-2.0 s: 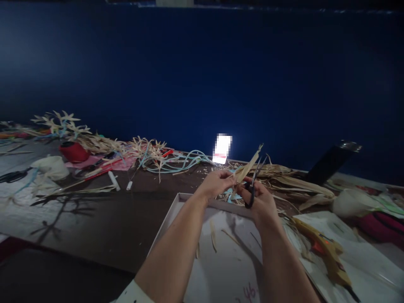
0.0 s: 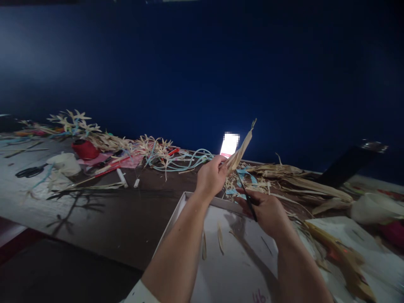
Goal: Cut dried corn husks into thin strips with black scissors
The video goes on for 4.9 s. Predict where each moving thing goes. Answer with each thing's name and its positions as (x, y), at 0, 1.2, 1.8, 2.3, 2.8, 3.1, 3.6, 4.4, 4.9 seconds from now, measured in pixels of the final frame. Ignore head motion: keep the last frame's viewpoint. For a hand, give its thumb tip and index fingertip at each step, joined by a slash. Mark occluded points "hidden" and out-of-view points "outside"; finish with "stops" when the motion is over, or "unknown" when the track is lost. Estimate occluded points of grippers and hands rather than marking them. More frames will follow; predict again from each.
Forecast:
black scissors: (246, 196) (247, 197) (250, 200) (251, 200) (250, 199) (250, 200) (269, 182) (275, 184) (264, 181)
dried corn husk: (240, 153) (243, 157) (246, 158) (247, 159) (245, 161) (246, 159) (251, 158) (254, 156) (243, 160)
left hand: (228, 165)/(229, 163) (232, 175)/(232, 171) (232, 176)/(232, 172) (232, 177)/(232, 170) (233, 178)/(232, 170) (232, 176)/(232, 170) (246, 179)/(244, 176) (246, 175)/(245, 176) (238, 172)/(240, 177)
right hand: (237, 200)/(236, 190) (238, 202)/(233, 195) (241, 205)/(236, 198) (243, 206)/(237, 201) (242, 204)/(237, 199) (241, 207)/(236, 199) (252, 185)/(255, 174) (258, 185)/(258, 176) (249, 184)/(251, 176)

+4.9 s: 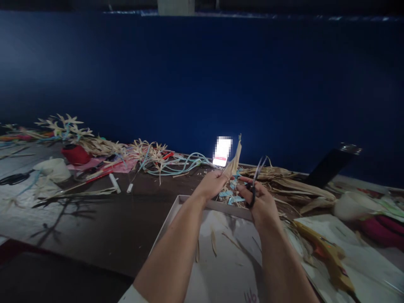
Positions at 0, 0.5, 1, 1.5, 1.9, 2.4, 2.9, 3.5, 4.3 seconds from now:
black scissors: (254, 183) (245, 179) (246, 171) (238, 178) (246, 180) (253, 177) (252, 179) (226, 184) (220, 187)
dried corn husk: (234, 162) (239, 168) (232, 164) (235, 165) (241, 166) (238, 170) (237, 169) (218, 161) (198, 152)
left hand: (230, 175)/(232, 179) (228, 181)/(227, 184) (225, 179)/(225, 187) (229, 179)/(226, 183) (230, 181)/(228, 184) (231, 188)/(228, 186) (235, 189)/(232, 190) unknown
right hand: (239, 186)/(241, 178) (235, 178)/(238, 174) (235, 171)/(238, 166) (231, 176)/(237, 171) (239, 176)/(242, 171) (241, 179)/(244, 174) (241, 179)/(242, 173) (218, 187)/(218, 185) (211, 190)/(211, 187)

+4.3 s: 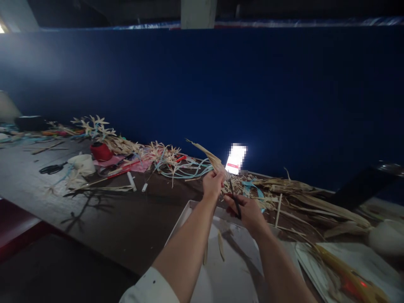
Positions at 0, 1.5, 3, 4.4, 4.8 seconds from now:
dried corn husk: (212, 159) (214, 167) (215, 154) (221, 155) (222, 155)

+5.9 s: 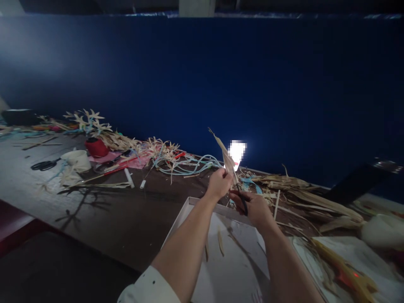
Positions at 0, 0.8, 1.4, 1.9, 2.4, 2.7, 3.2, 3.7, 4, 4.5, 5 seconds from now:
black scissors: (240, 194) (243, 201) (245, 200) (246, 198) (249, 198) (252, 199) (249, 198) (255, 194) (263, 187) (260, 187) (256, 188)
dried corn husk: (226, 157) (226, 151) (232, 154) (240, 161) (241, 163) (242, 163) (240, 163) (234, 161) (253, 170) (247, 173) (240, 177)
left hand: (231, 173)/(230, 179) (226, 170)/(225, 176) (227, 171)/(223, 178) (232, 178)/(228, 181) (233, 178)/(231, 182) (232, 176)/(230, 181) (231, 174)/(229, 180) (230, 173)/(227, 180) (245, 184)/(241, 189) (246, 186)/(245, 186) (241, 183)/(242, 184)
right hand: (230, 197)/(229, 194) (233, 201)/(232, 194) (237, 202)/(236, 195) (237, 199)/(235, 196) (242, 199)/(238, 198) (244, 201)/(241, 200) (242, 201)/(238, 198) (244, 194)/(243, 192) (249, 188)/(253, 179) (247, 190)/(250, 182) (243, 191)/(244, 183)

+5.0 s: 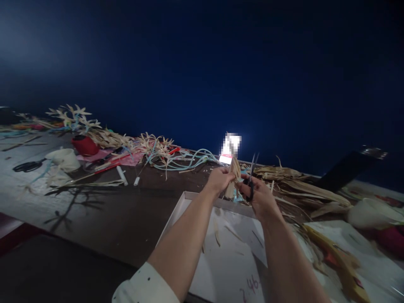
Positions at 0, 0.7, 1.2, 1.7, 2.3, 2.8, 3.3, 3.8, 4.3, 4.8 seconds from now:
black scissors: (251, 179) (244, 191) (257, 178) (257, 181) (267, 179) (272, 182) (267, 178) (263, 179) (260, 177) (259, 180)
dried corn husk: (234, 169) (215, 159) (234, 165) (258, 171) (256, 169) (258, 167) (251, 174) (245, 173) (243, 172) (249, 182)
thin corn husk strip: hidden (238, 208) (219, 237) stops
left hand: (235, 175)/(236, 176) (221, 168)/(220, 172) (232, 177)/(230, 178) (250, 183)/(243, 187) (244, 177)/(240, 186) (245, 171)/(247, 179) (246, 177)/(244, 180) (236, 170)/(236, 179) (239, 170)/(238, 175) (239, 168)/(236, 175)
right hand: (237, 183)/(239, 175) (237, 197)/(234, 190) (242, 181)/(247, 173) (250, 182)/(257, 175) (252, 179)/(257, 174) (258, 178)/(259, 175) (254, 178)/(256, 173) (249, 179)/(252, 174) (246, 179)/(249, 175) (246, 182)/(251, 175)

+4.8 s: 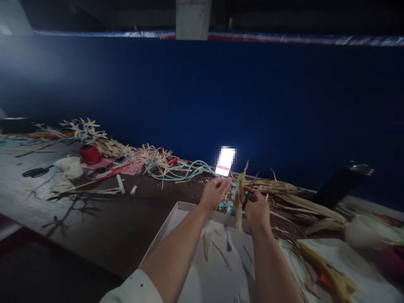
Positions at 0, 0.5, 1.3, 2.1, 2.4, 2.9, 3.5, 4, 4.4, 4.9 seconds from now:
black scissors: (249, 192) (245, 190) (244, 191) (250, 190) (250, 191) (261, 194) (269, 198) (274, 198) (274, 198) (249, 191)
dried corn husk: (240, 194) (227, 197) (226, 196) (229, 199) (227, 198) (238, 193) (247, 196) (248, 195) (248, 195) (219, 170)
left hand: (229, 180)/(228, 187) (233, 186)/(229, 187) (234, 186)/(233, 189) (233, 183)/(235, 188) (229, 177)/(236, 185) (239, 199)/(233, 197) (243, 211)/(239, 210) (242, 204)/(238, 209) (241, 213)/(235, 211) (226, 181)/(222, 184)
right hand: (237, 194)/(243, 187) (232, 192)/(238, 187) (233, 193)/(234, 188) (238, 191)/(240, 186) (237, 191)/(239, 186) (246, 189)/(251, 186) (256, 189)/(262, 188) (260, 189)/(266, 189) (260, 189)/(265, 190) (241, 187)/(239, 189)

